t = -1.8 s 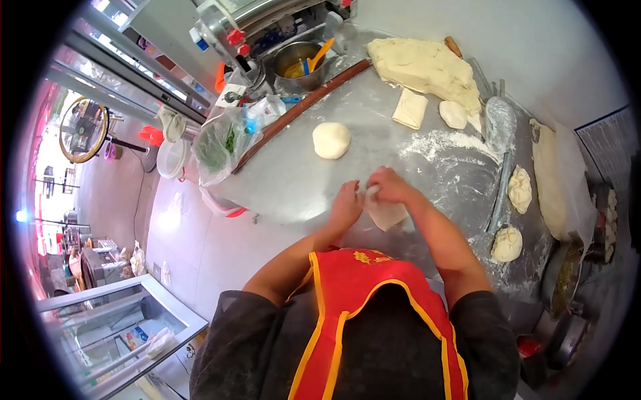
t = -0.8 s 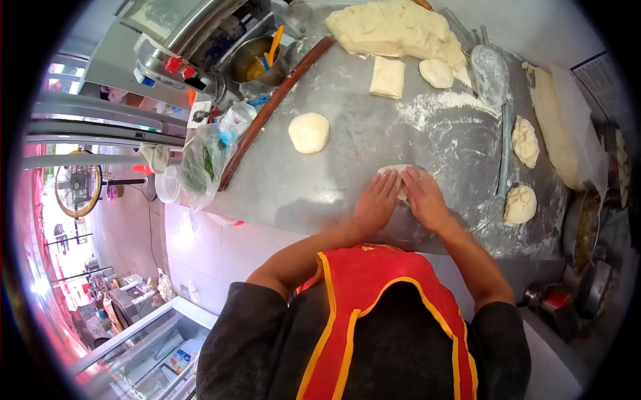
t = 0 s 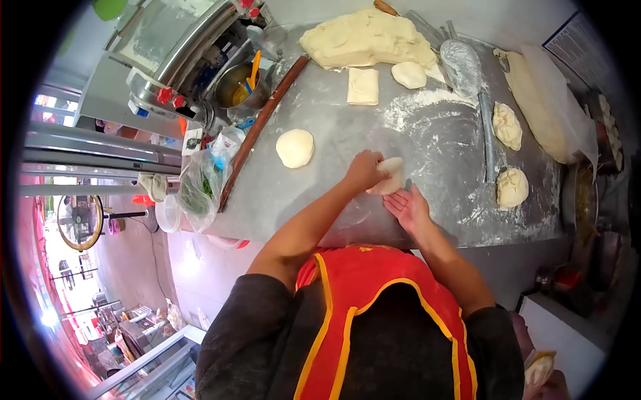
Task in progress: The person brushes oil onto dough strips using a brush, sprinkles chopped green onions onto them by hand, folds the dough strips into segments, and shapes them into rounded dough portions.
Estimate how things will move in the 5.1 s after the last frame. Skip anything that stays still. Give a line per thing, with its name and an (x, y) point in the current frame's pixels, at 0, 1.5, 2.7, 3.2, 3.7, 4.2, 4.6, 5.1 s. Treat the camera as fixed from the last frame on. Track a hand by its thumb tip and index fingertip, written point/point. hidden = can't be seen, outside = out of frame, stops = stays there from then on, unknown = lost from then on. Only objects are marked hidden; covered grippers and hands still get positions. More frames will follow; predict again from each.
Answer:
folded dough portion: (387, 177) (377, 166) (333, 110) (316, 96) stops
folded dough portion: (363, 86) (363, 86) (363, 86) (379, 104) (379, 142) (374, 155) (369, 164) (377, 180)
left hand: (384, 178)/(381, 166) (373, 163)/(364, 145) (335, 126)/(328, 106) (362, 143)/(358, 130) (376, 161)/(373, 144) (367, 170)/(366, 147) (374, 191)/(373, 167) (370, 156)/(367, 156)
right hand: (413, 183)/(392, 188) (384, 146)/(384, 141) (375, 93)/(386, 91) (386, 102)/(385, 100) (378, 151)/(378, 133) (354, 176)/(351, 161) (365, 186)/(364, 173) (377, 154)/(380, 147)

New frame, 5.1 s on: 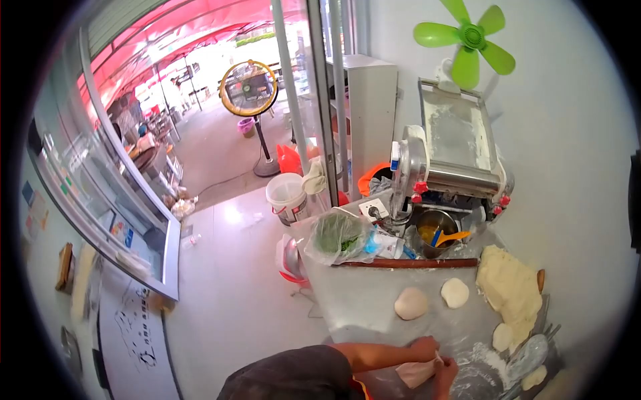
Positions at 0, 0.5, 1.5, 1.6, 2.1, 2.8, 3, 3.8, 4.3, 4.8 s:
folded dough portion: (418, 371) (425, 364) (426, 367) (429, 370) (429, 372) (430, 372) (433, 372) (437, 354) (438, 357) (420, 366)
left hand: (434, 357)/(432, 355) (408, 377)/(423, 365) (426, 354)/(421, 354) (433, 353)/(428, 351) (427, 366)/(435, 362) (426, 364)/(432, 357) (430, 366)/(436, 360) (438, 357)/(451, 343) (438, 359)/(452, 344) (418, 356)/(421, 347)
right hand: (438, 360)/(442, 358) (401, 376)/(414, 367) (434, 376)/(440, 375) (440, 367)/(447, 366) (442, 375)/(445, 369) (434, 388)/(439, 382) (436, 387)/(428, 379) (447, 363)/(431, 356) (455, 345)/(443, 347) (429, 368)/(439, 365)

